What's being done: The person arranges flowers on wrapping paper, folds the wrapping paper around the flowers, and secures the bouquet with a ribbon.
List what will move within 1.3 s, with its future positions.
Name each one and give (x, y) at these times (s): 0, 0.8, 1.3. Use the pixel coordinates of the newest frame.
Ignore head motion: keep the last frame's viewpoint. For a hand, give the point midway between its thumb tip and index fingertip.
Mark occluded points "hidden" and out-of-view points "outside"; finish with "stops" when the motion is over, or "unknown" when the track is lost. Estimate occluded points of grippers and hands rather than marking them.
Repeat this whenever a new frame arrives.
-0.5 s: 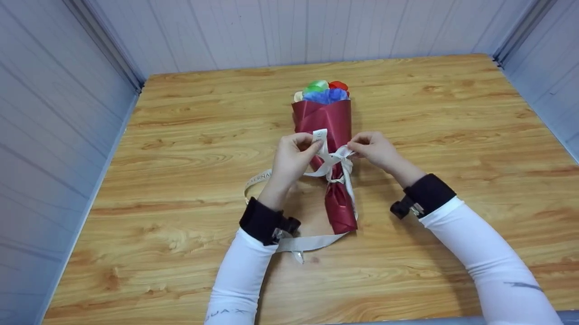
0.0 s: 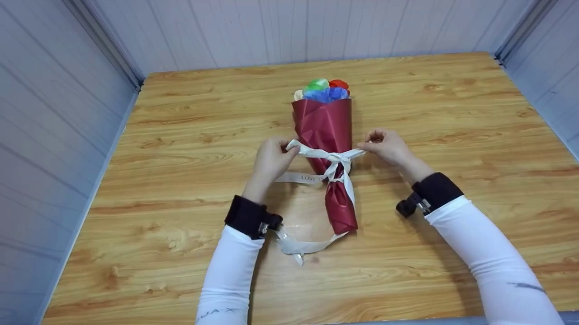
flower bouquet wrapped in red paper: (329, 139) (330, 135) (328, 124)
left hand: (295, 148) (278, 154) (266, 151)
right hand: (358, 144) (375, 143) (382, 139)

